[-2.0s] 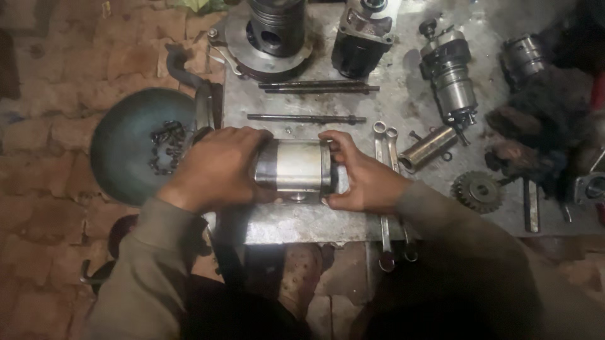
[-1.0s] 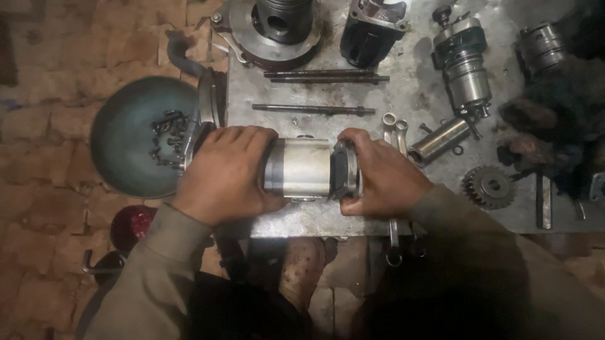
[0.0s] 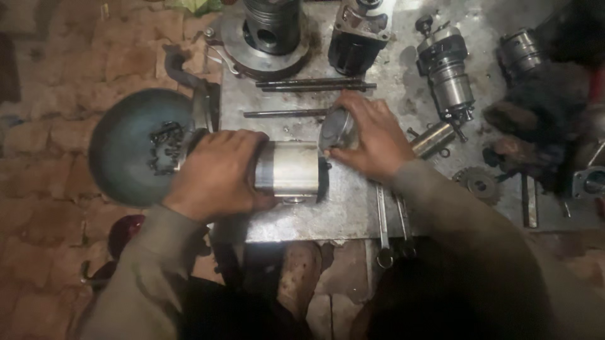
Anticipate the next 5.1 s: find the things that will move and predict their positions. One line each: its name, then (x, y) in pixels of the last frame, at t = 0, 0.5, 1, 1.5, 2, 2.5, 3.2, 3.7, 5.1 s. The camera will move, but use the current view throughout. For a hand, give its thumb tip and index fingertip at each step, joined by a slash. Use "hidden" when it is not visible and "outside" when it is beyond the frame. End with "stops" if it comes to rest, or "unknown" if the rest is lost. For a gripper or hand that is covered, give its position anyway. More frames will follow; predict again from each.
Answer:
grey end cover with oval seal: (337, 129) (344, 118) stops
hollow aluminium pump housing: (296, 169) (294, 170) (294, 168) (297, 168) (299, 172) (305, 170) (305, 174) (311, 177) (313, 188)
steel spacer plate with two holes and oval seal: (268, 167) (266, 169) (265, 167) (267, 167) (271, 169) (275, 169) (276, 173) (279, 176) (263, 184)
dark steel adapter plate: (258, 167) (257, 169) (256, 167) (257, 168) (260, 169) (262, 172) (264, 174) (270, 178) (252, 187)
flanged pump body with long bolt: (219, 165) (216, 167) (218, 163) (220, 166) (221, 166) (222, 168) (225, 170) (228, 175) (212, 177)
left hand: (269, 202)/(259, 135) (268, 201)/(256, 139) (270, 198)/(261, 137) (269, 201)/(261, 136) (270, 202)/(265, 135) (275, 204)/(277, 137) (274, 207)/(274, 133) (275, 208)/(278, 146) (264, 209)/(270, 150)
right hand: (328, 157)/(336, 104) (334, 163)/(333, 98) (297, 211)/(303, 131) (299, 206)/(304, 139) (301, 211)/(305, 142) (304, 203)/(312, 138) (308, 208)/(316, 145) (312, 212)/(312, 144) (315, 227)/(322, 155)

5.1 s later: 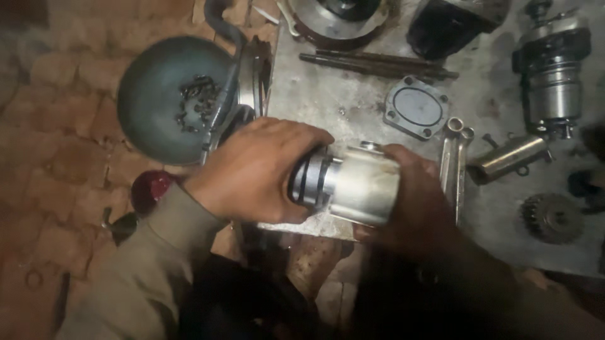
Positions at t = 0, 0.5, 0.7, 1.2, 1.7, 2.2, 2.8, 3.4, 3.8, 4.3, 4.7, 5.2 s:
hollow aluminium pump housing: (364, 185) (419, 180) (434, 179) (494, 186) (485, 170) (508, 181) (488, 179) (469, 176) (466, 174) (457, 177) (469, 178) (458, 177)
pair of pump gears with bearing block: (330, 177) (334, 168) (333, 174) (328, 175) (338, 173) (334, 169) (316, 137) (307, 145) (305, 138) (308, 146) (308, 143) (312, 140)
steel spacer plate with two holes and oval seal: (315, 178) (303, 170) (308, 175) (302, 172) (311, 172) (299, 161) (274, 137) (268, 143) (266, 139) (271, 143) (269, 140) (272, 138)
dark steel adapter plate: (301, 178) (289, 173) (294, 177) (289, 175) (295, 173) (284, 161) (254, 135) (247, 142) (246, 139) (252, 144) (250, 139) (254, 137)
flanged pump body with long bolt: (256, 161) (245, 163) (247, 164) (239, 162) (248, 161) (245, 151) (226, 136) (213, 143) (213, 139) (216, 144) (217, 140) (223, 138)
left hand: (311, 206)/(330, 139) (299, 204)/(305, 126) (299, 208)/(308, 131) (293, 206)/(300, 133) (302, 206)/(313, 125) (299, 200)/(312, 126) (274, 181)/(284, 92) (269, 185)/(277, 102) (270, 182)/(275, 99) (273, 185)/(280, 103) (273, 182)/(277, 98) (275, 180)/(281, 96)
right hand: (357, 227)/(383, 148) (403, 227)/(441, 137) (424, 224)/(478, 135) (510, 209)/(538, 161) (519, 154)/(534, 118) (449, 240)/(511, 125) (509, 155)/(458, 156) (444, 235)/(447, 171) (448, 241)/(471, 131) (448, 239)/(450, 169) (455, 240)/(487, 139) (424, 240)/(450, 139)

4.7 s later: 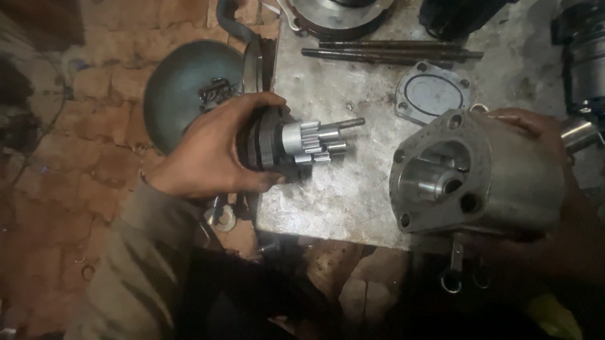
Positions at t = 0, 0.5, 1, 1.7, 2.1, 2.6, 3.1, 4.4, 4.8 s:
hollow aluminium pump housing: (475, 175) (458, 176) (421, 182) (447, 143) (463, 141) (451, 148) (464, 149) stops
pair of pump gears with bearing block: (310, 142) (315, 138) (322, 143) (321, 150) (316, 149) (317, 155) (315, 158) (372, 141) (366, 95)
steel spacer plate with two holes and oval seal: (270, 141) (273, 138) (281, 142) (285, 149) (283, 146) (288, 149) (289, 149) (289, 147) (296, 149)
dark steel adapter plate: (251, 141) (255, 139) (263, 144) (268, 149) (267, 148) (273, 151) (273, 151) (274, 150) (281, 153)
flanged pump body with long bolt: (218, 143) (224, 140) (228, 144) (229, 146) (228, 147) (231, 148) (231, 149) (235, 153) (238, 152)
left hand: (275, 182)/(277, 98) (277, 181)/(280, 96) (284, 184)/(289, 99) (282, 184)/(288, 103) (282, 184)/(286, 102) (287, 189)/(289, 105) (289, 189)/(292, 106) (290, 188)/(289, 103) (294, 190)/(295, 105)
right hand: (468, 239)/(501, 130) (432, 239)/(460, 132) (405, 227)/(430, 139) (427, 182)/(476, 105) (443, 183)/(494, 114) (416, 186)/(461, 85) (322, 181)/(320, 125) (370, 154)/(373, 126) (370, 107)/(371, 65)

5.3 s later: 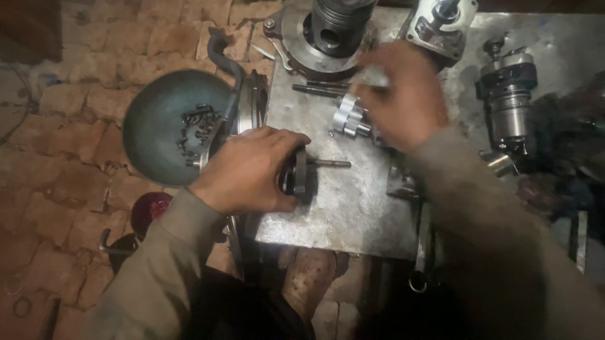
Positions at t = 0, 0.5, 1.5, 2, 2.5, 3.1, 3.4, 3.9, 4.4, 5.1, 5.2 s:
steel spacer plate with two holes and oval seal: (301, 172) (297, 166) (292, 159) (321, 164) (384, 129) (307, 106) (321, 101) stops
small steel coupling sleeve: hidden hidden hidden (331, 160) (331, 160) (331, 160) (331, 160) (334, 163) (366, 154) stops
dark steel adapter plate: (287, 174) (285, 169) (276, 163) (276, 160) (274, 162) (277, 165) (276, 165) (273, 163) (276, 166) (287, 170) (291, 171)
flanged pump body with long bolt: (251, 170) (249, 166) (241, 162) (243, 163) (241, 164) (244, 165) (243, 164) (243, 164) (245, 163) stops
left hand: (296, 205)/(302, 134) (294, 199)/(300, 130) (297, 195)/(279, 127) (295, 202)/(281, 120) (295, 195)/(277, 122) (296, 196)/(283, 128) (294, 193)/(281, 128) (294, 190)/(280, 125) (295, 189)/(279, 125) (298, 202)/(297, 118) (301, 201)/(297, 116)
right hand: (356, 89)/(361, 64) (307, 206)/(308, 122) (294, 197)/(290, 117) (316, 195)/(310, 131) (376, 167)/(379, 91) (294, 131)/(305, 69) (323, 106)/(332, 57) (346, 204)/(335, 173) (337, 211)/(333, 187) (313, 169)/(311, 145) (307, 179)/(309, 145)

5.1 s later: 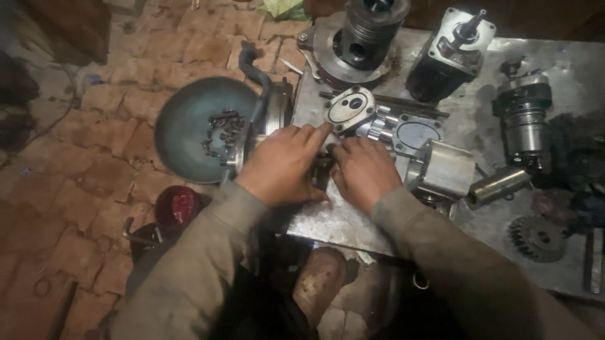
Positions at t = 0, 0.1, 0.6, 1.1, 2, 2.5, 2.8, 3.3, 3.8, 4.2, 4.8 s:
dark steel adapter plate: (316, 167) (316, 170) (303, 160) (301, 163) (422, 124) (434, 112) (438, 116) (428, 130) stops
flanged pump body with long bolt: (279, 161) (278, 162) (275, 158) (272, 164) (275, 164) (275, 163) (274, 164) (275, 168) (276, 167) (279, 173) (305, 174)
left hand: (320, 200)/(327, 122) (324, 199)/(328, 120) (280, 188)/(279, 135) (282, 195)/(289, 132) (283, 196)/(284, 128) (284, 196)/(281, 128) (282, 197)/(281, 125) (287, 199)/(279, 130) (281, 205)/(277, 135) (282, 209)/(287, 140) (312, 164)/(295, 118)
right hand: (334, 172)/(334, 151) (328, 182)/(332, 151) (297, 199)/(301, 136) (303, 198)/(307, 139) (408, 161)/(433, 98) (425, 139)/(449, 82) (443, 135)/(453, 90) (457, 119)/(471, 103) (338, 188)/(338, 148) (347, 171)/(338, 158) (306, 214)/(325, 138)

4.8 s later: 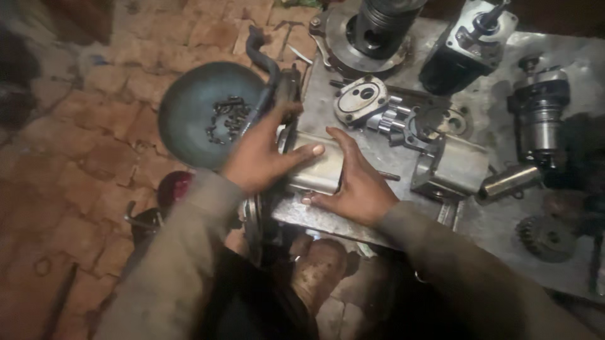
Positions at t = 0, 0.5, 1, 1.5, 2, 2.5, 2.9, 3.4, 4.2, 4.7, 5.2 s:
flanged pump body with long bolt: (312, 163) (314, 165) (320, 176) (325, 192) (324, 177) (332, 185) (339, 182) (343, 185) (344, 194) (352, 209) (352, 209)
drive gear shaft with figure-eight bearing block: hidden hidden hidden hidden (327, 169) (336, 175) (344, 174) (348, 174) (356, 173) (353, 167) (310, 82)
left hand: (320, 153)/(304, 105) (295, 140)/(299, 126) (303, 159)/(317, 143) (344, 226)/(332, 154) (337, 208)/(303, 146) (342, 216)/(319, 156) (347, 217)/(319, 152) (347, 216)/(322, 155) (354, 220)/(330, 154) (358, 191)/(342, 151) (315, 78)/(312, 89)
right hand: (310, 204)/(333, 128) (316, 200)/(333, 135) (321, 213)/(328, 147) (332, 216)/(313, 169) (328, 159)/(338, 125) (360, 162)/(351, 141) (372, 168)/(358, 145) (384, 161)/(358, 148) (359, 188)/(381, 152) (360, 187)/(370, 151) (390, 171)/(395, 152)

